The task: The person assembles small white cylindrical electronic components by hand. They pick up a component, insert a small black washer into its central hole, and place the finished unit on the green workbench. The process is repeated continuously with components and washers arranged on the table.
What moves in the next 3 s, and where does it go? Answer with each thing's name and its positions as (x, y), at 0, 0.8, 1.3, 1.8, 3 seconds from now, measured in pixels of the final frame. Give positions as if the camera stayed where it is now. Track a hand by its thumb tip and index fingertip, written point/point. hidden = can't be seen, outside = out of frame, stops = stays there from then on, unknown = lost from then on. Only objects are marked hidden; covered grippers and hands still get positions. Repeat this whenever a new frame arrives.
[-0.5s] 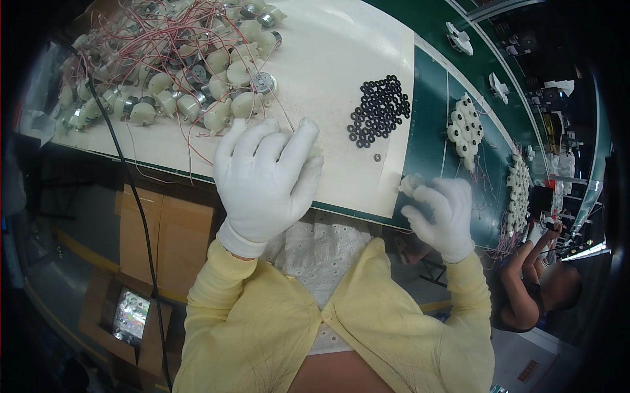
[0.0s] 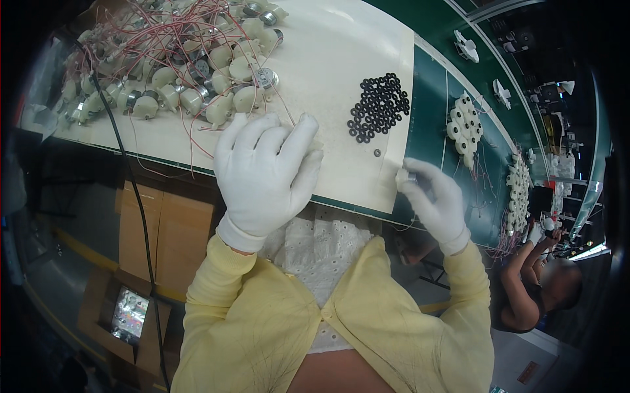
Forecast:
white cylindrical component with wires: (406, 179) (387, 160) (388, 172) (413, 164) (476, 142)
small black washer: (377, 152) (378, 154) (400, 156) (417, 158) hidden
white cylindrical component with wires: (314, 146) hidden hidden hidden (338, 171)
left hand: (307, 154)/(311, 118) (313, 159)/(312, 124) (314, 158)/(312, 123) (310, 162)/(310, 124) (347, 183)/(341, 139)
right hand: (400, 189)/(403, 162) (392, 166)/(390, 145) (390, 181)/(391, 167) (424, 156)/(422, 145) (473, 152)/(479, 123)

